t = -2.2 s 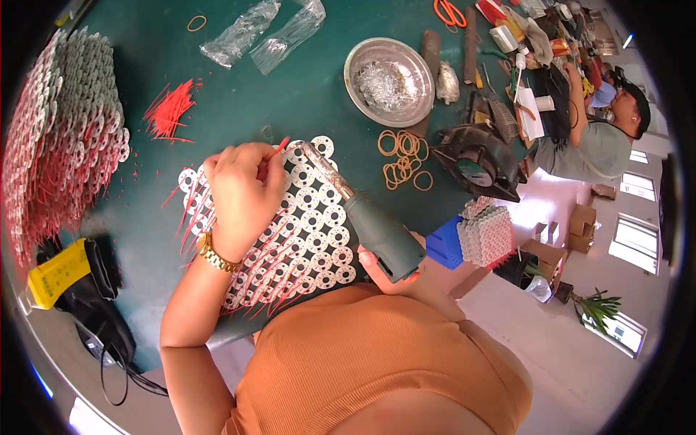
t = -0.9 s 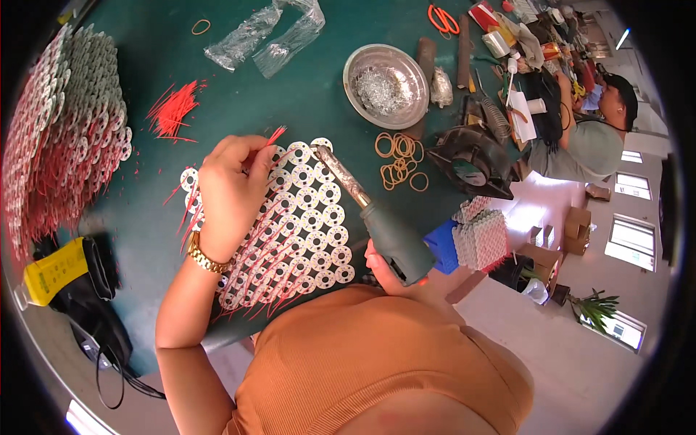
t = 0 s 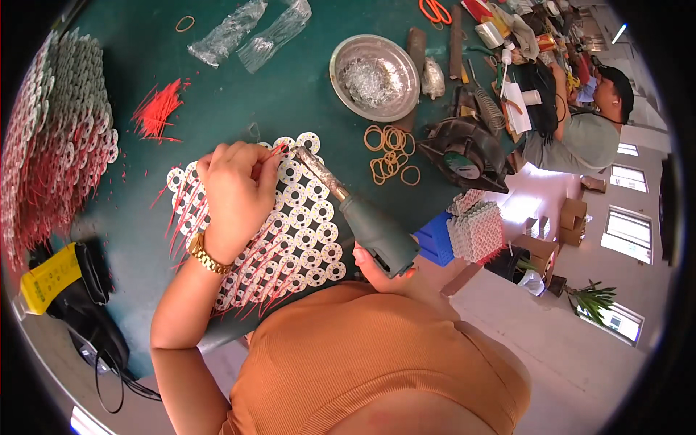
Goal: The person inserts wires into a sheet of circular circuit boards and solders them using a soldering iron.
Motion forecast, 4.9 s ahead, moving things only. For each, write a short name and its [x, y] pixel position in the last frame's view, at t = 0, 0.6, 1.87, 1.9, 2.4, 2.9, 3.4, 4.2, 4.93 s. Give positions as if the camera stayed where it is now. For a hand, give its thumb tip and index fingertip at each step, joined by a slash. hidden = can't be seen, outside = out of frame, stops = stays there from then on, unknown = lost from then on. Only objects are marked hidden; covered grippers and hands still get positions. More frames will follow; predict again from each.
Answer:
green soldering iron gun: [365, 217] [390, 216] [401, 192] [400, 194] [399, 194] [406, 194] [410, 200] [405, 203] [404, 209]
small bunch of red wires: [271, 154] [276, 150] [294, 187] [294, 187] [294, 188] [295, 187] [289, 187] [291, 192] [295, 197]
left hand: [274, 159]/[268, 164] [276, 154]/[268, 164] [292, 194]/[288, 189] [291, 195]/[287, 190] [290, 194]/[285, 191] [292, 197]/[287, 193] [284, 191]/[285, 190] [286, 200]/[285, 196] [292, 203]/[291, 199]
right hand: [351, 251]/[357, 238] [369, 249]/[368, 226] [389, 233]/[379, 211] [390, 233]/[380, 211] [393, 235]/[376, 211] [394, 240]/[382, 212] [395, 244]/[384, 213] [391, 248]/[385, 217] [392, 254]/[382, 223]

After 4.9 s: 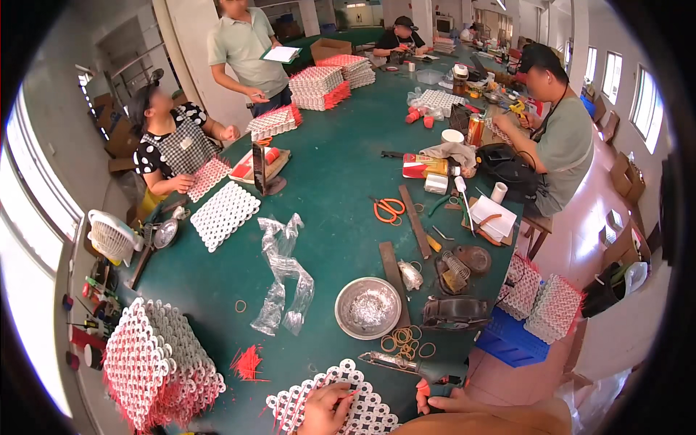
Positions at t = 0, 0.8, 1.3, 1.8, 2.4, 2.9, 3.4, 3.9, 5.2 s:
left hand: [351, 397]/[350, 396] [342, 393]/[337, 390] [338, 390]/[335, 389] [341, 390]/[339, 391] [341, 390]/[338, 391] [340, 390]/[338, 391] [345, 390]/[342, 389] stops

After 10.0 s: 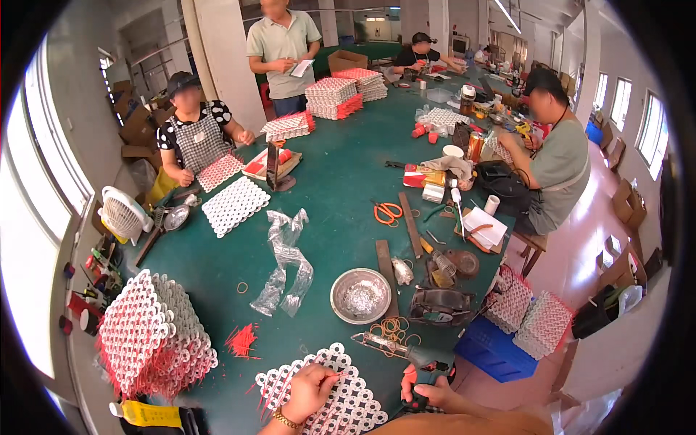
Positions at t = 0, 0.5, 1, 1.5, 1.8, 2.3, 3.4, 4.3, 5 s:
green soldering iron gun: [418, 356] [418, 355] [419, 356] [419, 355] [420, 356] [423, 357] [414, 387] [422, 374] [420, 375]
small bunch of red wires: [338, 374] [338, 373] [337, 374] [335, 374] [341, 375] [341, 375] [345, 385] [265, 281] [230, 197]
left hand: [336, 378]/[332, 377] [336, 378]/[332, 377] [336, 378]/[332, 377] [335, 378]/[331, 377] [339, 378]/[334, 378] [342, 378]/[334, 375] [343, 388]/[342, 386] [258, 289]/[257, 290] [229, 202]/[223, 204]
right hand: [416, 390]/[407, 371] [417, 389]/[406, 371] [418, 388]/[407, 371] [418, 389]/[408, 371] [419, 391]/[409, 371] [421, 390]/[410, 371] [406, 412]/[401, 396] [408, 399]/[408, 382] [404, 397]/[404, 382]

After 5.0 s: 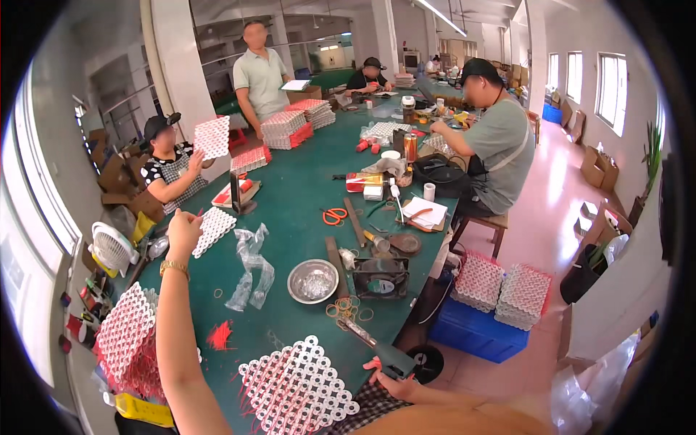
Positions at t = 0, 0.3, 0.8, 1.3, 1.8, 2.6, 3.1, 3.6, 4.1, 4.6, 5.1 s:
small bunch of red wires: [200, 214] [270, 137] [208, 221] [233, 281] [262, 356] [321, 402] [327, 400] [323, 396] [321, 403] [313, 401] [313, 404]
left hand: [200, 218]/[195, 221] [268, 145]/[263, 146] [205, 225]/[199, 229] [230, 285]/[225, 280] [260, 360]/[257, 360] [315, 405]/[314, 394] [323, 401]/[318, 398] [322, 398]/[315, 395] [319, 404]/[319, 388] [309, 403]/[305, 400] [309, 405]/[306, 403]

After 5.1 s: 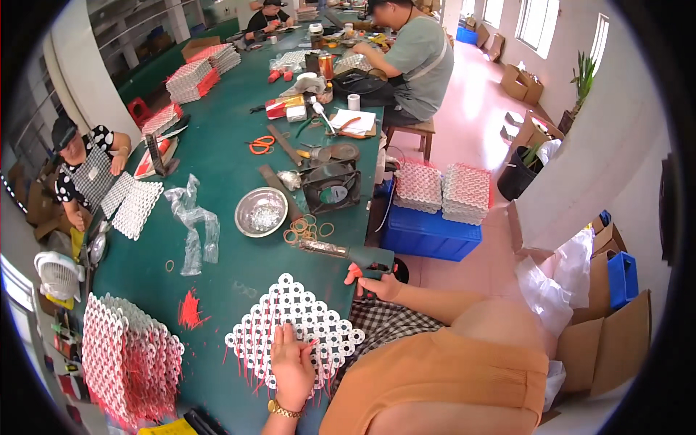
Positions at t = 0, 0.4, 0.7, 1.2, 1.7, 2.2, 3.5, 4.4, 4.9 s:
green soldering iron gun: [362, 257] [366, 267] [373, 256] [365, 274] [372, 294] [371, 299] [383, 296] [386, 287] [376, 288]
small bunch of red wires: [311, 345] [312, 356] [255, 328] [264, 309] [277, 306] [278, 308] [287, 311] [288, 309] [277, 313]
left hand: [308, 348]/[304, 346] [307, 358]/[304, 357] [253, 328]/[254, 334] [265, 311]/[262, 314] [280, 310]/[278, 315] [281, 311]/[278, 316] [289, 315]/[287, 317] [289, 313]/[287, 317] [274, 321]/[269, 318]
right hand: [360, 281]/[350, 268] [363, 291]/[350, 277] [366, 282]/[355, 267] [369, 304]/[355, 288] [379, 316]/[366, 306] [373, 320]/[367, 316] [384, 316]/[382, 313] [380, 319]/[370, 309] [376, 309]/[362, 295]

